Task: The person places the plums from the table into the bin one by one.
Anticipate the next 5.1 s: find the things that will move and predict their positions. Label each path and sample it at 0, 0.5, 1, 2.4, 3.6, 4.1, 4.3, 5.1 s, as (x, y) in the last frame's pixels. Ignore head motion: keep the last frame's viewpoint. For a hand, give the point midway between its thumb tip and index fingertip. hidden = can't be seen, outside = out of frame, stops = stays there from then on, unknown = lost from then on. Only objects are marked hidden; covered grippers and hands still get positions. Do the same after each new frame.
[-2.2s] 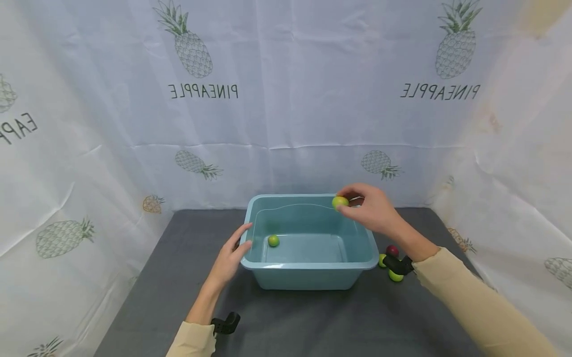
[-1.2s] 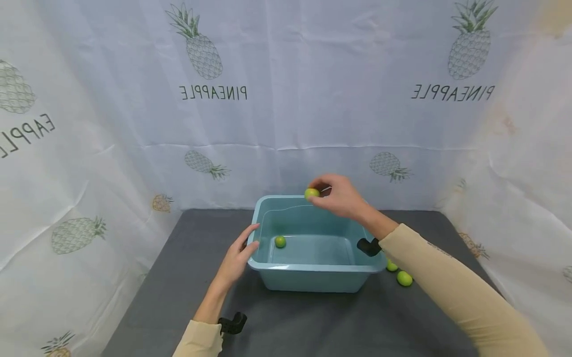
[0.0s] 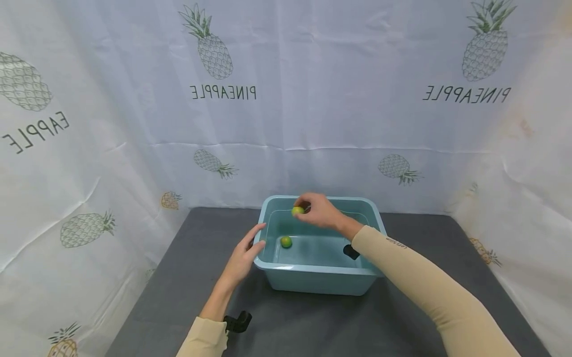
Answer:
green plum: (299, 212) (294, 220) (300, 245) stops
right hand: (294, 213) (292, 223) (292, 224) (337, 198) (401, 232) (414, 247) (418, 253) (421, 272)

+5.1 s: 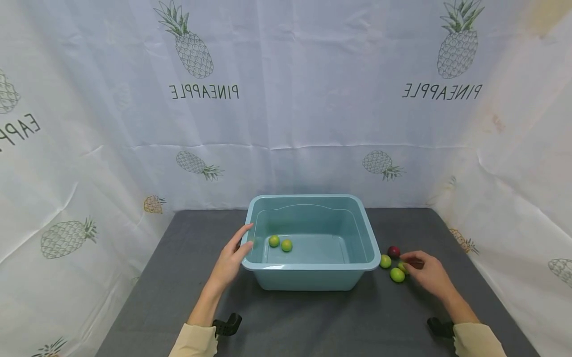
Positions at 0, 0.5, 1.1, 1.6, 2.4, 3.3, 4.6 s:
green plum: (403, 267) (404, 266) (406, 263) (404, 257) (392, 241) (373, 225) (323, 198)
right hand: (405, 264) (405, 268) (406, 265) (406, 256) (393, 242) (372, 227) (320, 200)

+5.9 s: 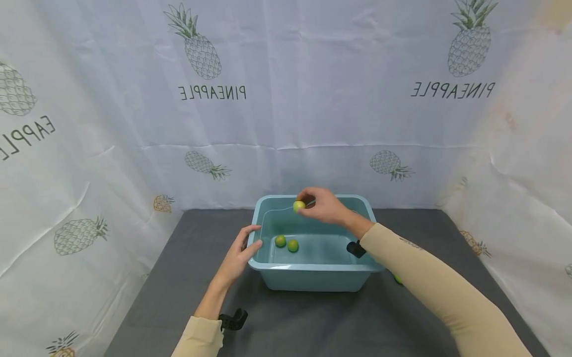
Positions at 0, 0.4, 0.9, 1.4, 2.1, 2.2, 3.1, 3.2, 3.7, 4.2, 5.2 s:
green plum: (299, 206) (293, 215) (286, 221) (283, 223) hidden hidden hidden hidden hidden hidden hidden
right hand: (296, 208) (290, 217) (283, 223) (280, 224) (297, 206) (302, 205) (350, 214) (356, 216) (386, 229) (402, 235) (407, 244)

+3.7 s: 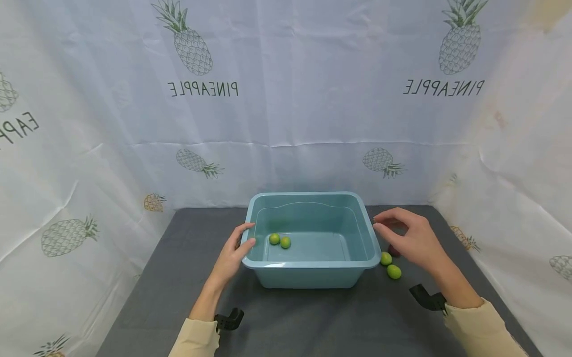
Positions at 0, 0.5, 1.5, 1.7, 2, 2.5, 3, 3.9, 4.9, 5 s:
dark red plum: (394, 252) (394, 252) (394, 252) (396, 249) (396, 248) (396, 247) (397, 243) (386, 228) (357, 216) (353, 214)
right hand: (379, 226) (394, 232) (399, 241) (398, 245) (397, 249) (397, 248) (397, 243) (387, 228) (358, 216) (352, 215)

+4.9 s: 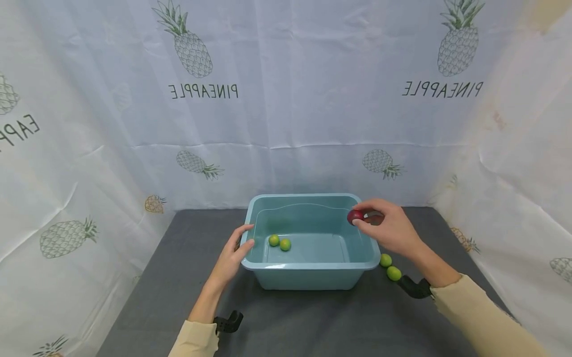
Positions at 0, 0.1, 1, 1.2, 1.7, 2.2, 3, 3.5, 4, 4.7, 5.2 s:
dark red plum: (355, 216) (350, 214) (317, 199) (309, 196) (297, 198) (288, 204) (284, 217) (283, 235) stops
right hand: (357, 218) (351, 216) (314, 199) (308, 197) (294, 199) (284, 206) (280, 220) (282, 212) (288, 196) (309, 198) (338, 209)

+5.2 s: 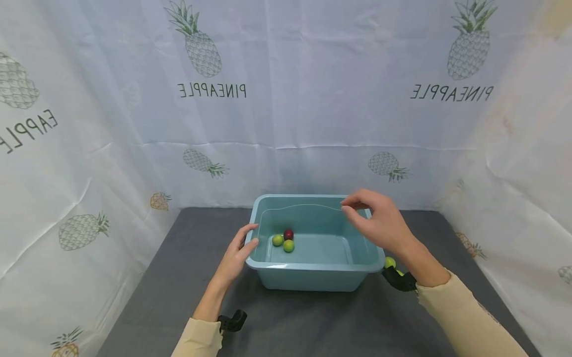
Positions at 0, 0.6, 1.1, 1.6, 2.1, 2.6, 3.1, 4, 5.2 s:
green plum: (399, 274) (399, 274) (399, 274) (399, 274) (399, 274) (398, 275) (399, 272) (397, 254) (385, 224)
right hand: (344, 211) (380, 225) (392, 243) (399, 260) (401, 269) (399, 277) (400, 274) (397, 255) (386, 224)

